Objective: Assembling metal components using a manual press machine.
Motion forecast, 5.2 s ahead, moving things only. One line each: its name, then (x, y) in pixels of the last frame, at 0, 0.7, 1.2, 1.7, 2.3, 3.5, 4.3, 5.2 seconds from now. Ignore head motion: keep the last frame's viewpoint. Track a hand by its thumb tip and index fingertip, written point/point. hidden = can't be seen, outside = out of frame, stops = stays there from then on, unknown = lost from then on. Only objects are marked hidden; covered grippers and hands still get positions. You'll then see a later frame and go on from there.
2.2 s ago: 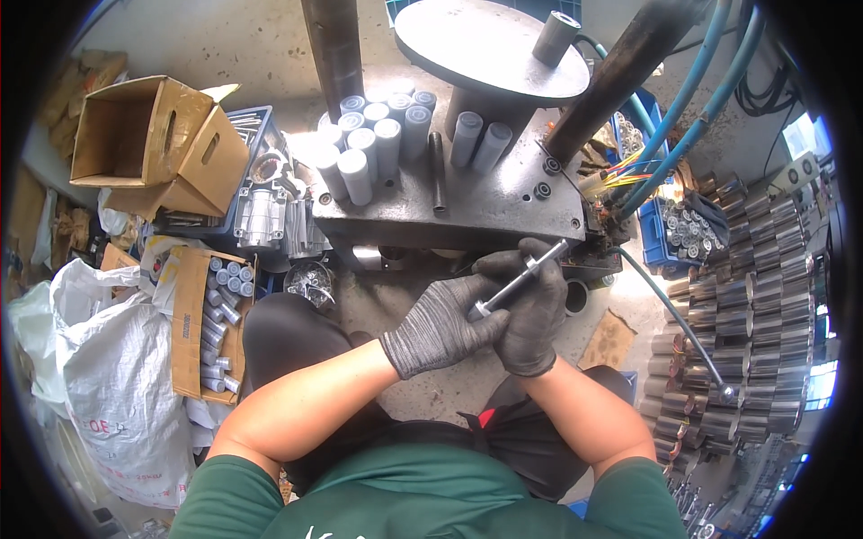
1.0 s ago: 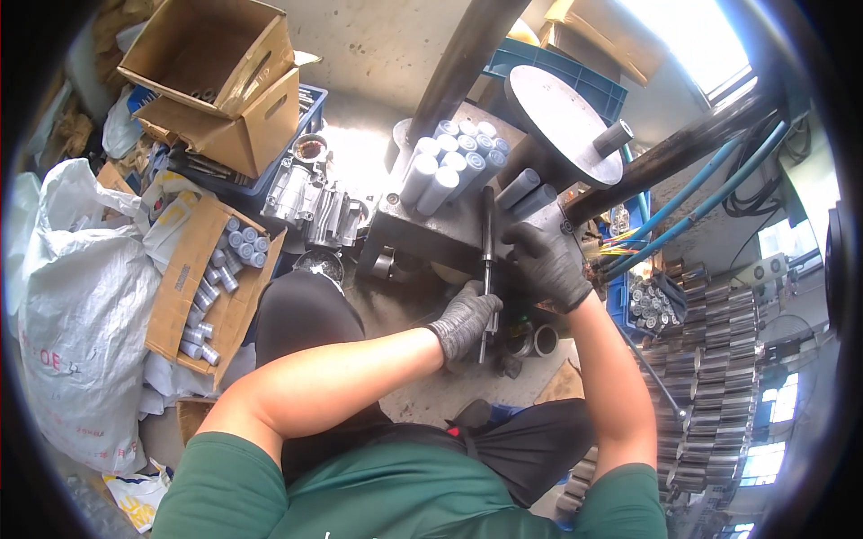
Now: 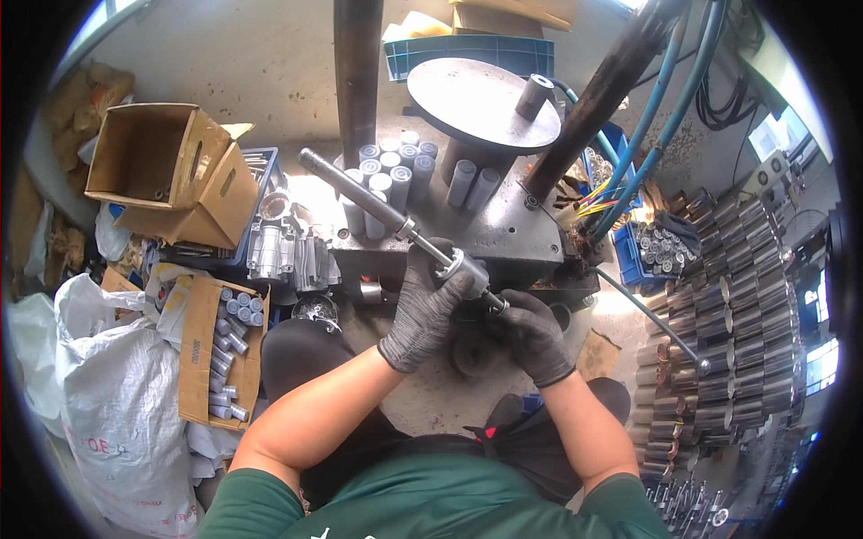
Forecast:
steel rotor shaft: (458, 268) (472, 272) (529, 39) (521, 34) (536, 39) (543, 43) stops
dark steel sleeve tube: (351, 187) (388, 160) outside outside outside outside outside outside
press lever with ball knob: (653, 314) (653, 314) (653, 314) (653, 314) (647, 316) (623, 327) (625, 330) (660, 288)
left hand: (470, 274)/(452, 247) (496, 288)/(462, 221) (556, 41)/(528, 12) (539, 34)/(528, 31) (555, 40)/(537, 35) (565, 43)/(545, 40) stops
right hand: (511, 314)/(501, 293) (515, 295)/(483, 276) (466, 344)/(455, 332) (465, 360)/(444, 336) (626, 338)/(629, 323) (626, 389)/(628, 387) (630, 387)/(626, 375) (711, 265)/(715, 252)

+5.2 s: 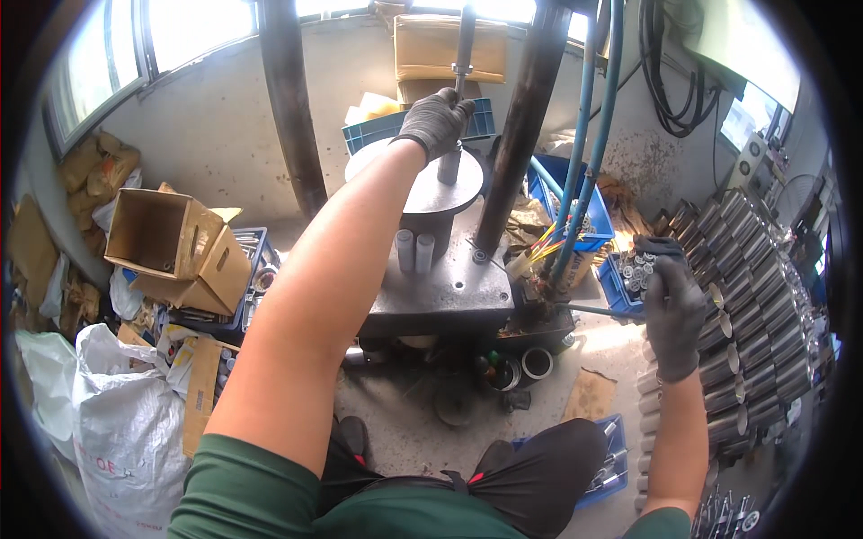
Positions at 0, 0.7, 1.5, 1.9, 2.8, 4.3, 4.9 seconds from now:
press lever with ball knob: (618, 314) (593, 364) (594, 362) (594, 359) (616, 283) (595, 358) (595, 359)
right hand: (657, 277)/(658, 263) (594, 428)/(595, 420) (602, 413)/(600, 402) (602, 411)/(599, 402) (653, 211)/(648, 202) (605, 413)/(600, 404) (604, 417)/(603, 411)

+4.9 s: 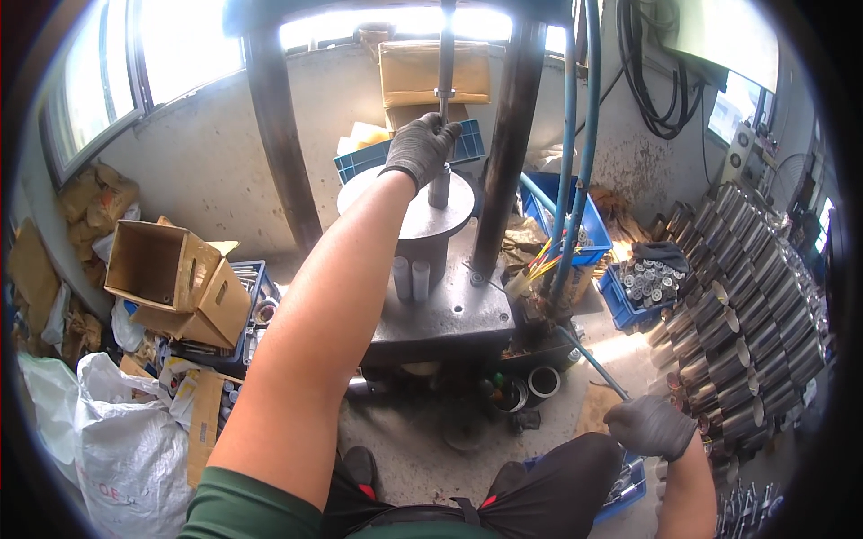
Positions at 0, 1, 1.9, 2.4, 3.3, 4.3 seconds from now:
steel rotor shaft: (442, 135) (441, 139) (441, 137) (440, 145) (434, 268) (421, 404)
dark steel sleeve tube: (446, 58) (445, 65) (444, 61) (436, 63) (369, 131) (391, 308)
press lever with ball knob: (601, 371) (602, 368) (618, 307) (611, 354) stops
left hand: (458, 125)/(445, 129) (462, 122)/(447, 127) (460, 124)/(443, 127) (452, 106)/(438, 111) (399, 181)/(420, 186) (409, 339)/(424, 360)
right hand: (615, 429)/(614, 423) (618, 422)/(614, 415) (661, 235)/(656, 227) (615, 185)/(643, 159) (634, 220)/(645, 212) (569, 410)/(574, 383)

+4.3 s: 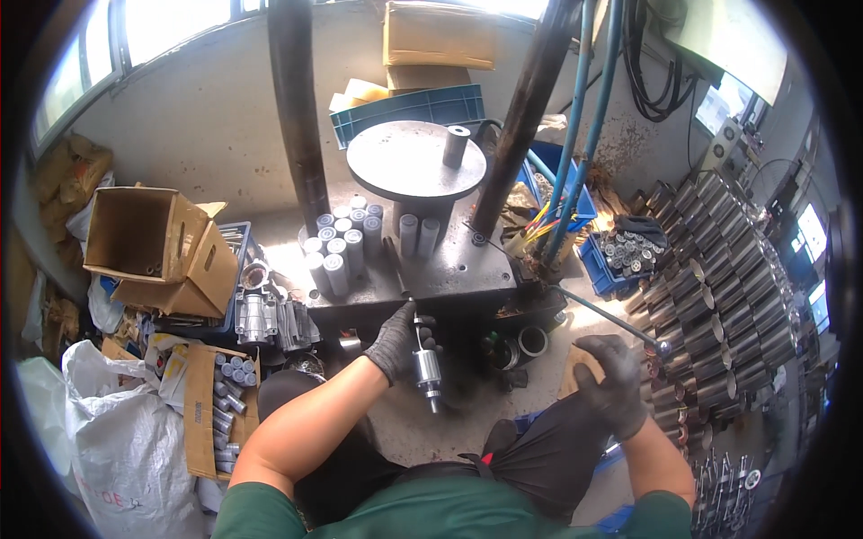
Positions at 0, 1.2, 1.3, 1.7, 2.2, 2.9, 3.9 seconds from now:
steel rotor shaft: (426, 364) (604, 468) (592, 495) outside hidden hidden hidden
steel rotor shaft: hidden hidden hidden hidden hidden (576, 456) (438, 347)
left hand: (412, 299)/(428, 319) (419, 401)/(424, 392) (415, 404)/(421, 395) (398, 407)/(404, 399) (394, 407)/(398, 397) (421, 416)/(421, 404) (435, 334)/(450, 326)
right hand: (578, 364)/(583, 340) (616, 461)/(609, 456) (603, 487)/(597, 489) outside (582, 486)/(589, 481) (559, 464)/(573, 456) (446, 367)/(438, 330)

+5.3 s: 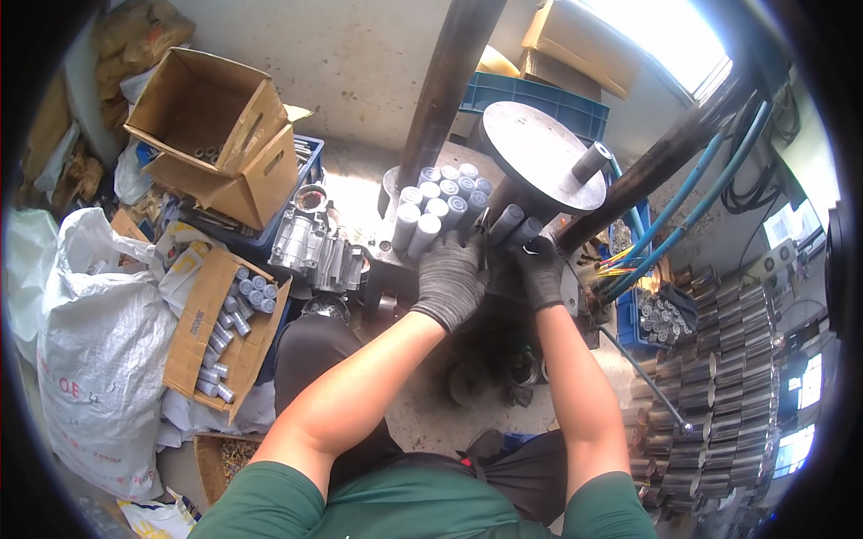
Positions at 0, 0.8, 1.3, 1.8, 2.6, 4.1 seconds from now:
translucent plastic bearing tube: (525, 233) (522, 350) (515, 343) (518, 338) (503, 342) (504, 346)
left hand: (482, 274)/(477, 236) (529, 329)/(516, 325) (526, 313)/(511, 311) (515, 301)/(501, 301) (500, 317)/(500, 336) (502, 314)/(495, 290)
right hand: (512, 248)/(526, 242) (497, 368)/(491, 355) (516, 356)/(487, 337) (521, 345)/(496, 324) (554, 273)/(573, 253) (511, 325)/(501, 303)

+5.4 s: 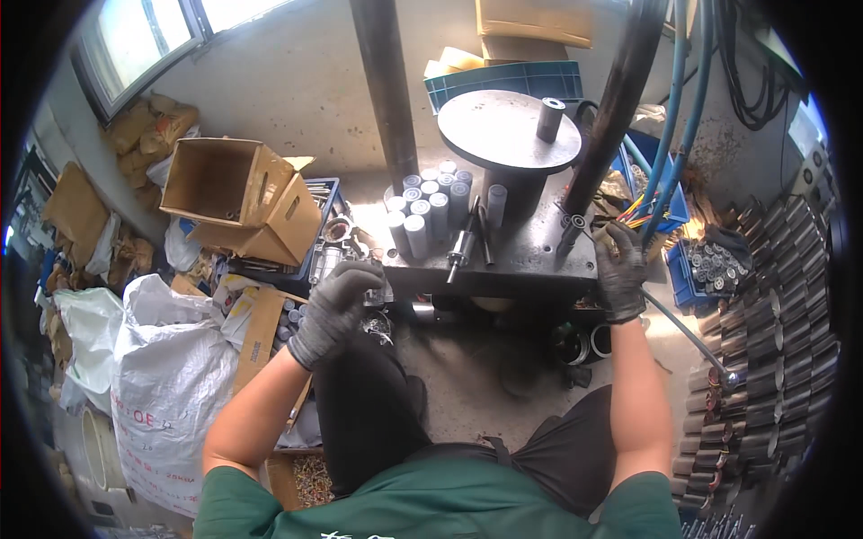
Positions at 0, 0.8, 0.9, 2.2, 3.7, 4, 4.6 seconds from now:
steel rotor shaft: (462, 245) (462, 246) (463, 250) (516, 317) (515, 311) (517, 328) (509, 352)
small ball bearing: hidden (611, 225) (615, 228) (571, 266) (578, 272) (583, 309) (573, 344)
left hand: (359, 294)/(373, 285) (473, 254)/(452, 231) (472, 258)/(454, 236) (523, 338)/(521, 310) (512, 333)/(516, 297) (498, 348)/(511, 315) (489, 369)/(505, 339)
right hand: (603, 242)/(606, 230) (599, 232)/(602, 219) (605, 236)/(608, 222) (572, 282)/(567, 250) (581, 279)/(574, 259) (579, 324)/(574, 299) (566, 360)/(561, 333)

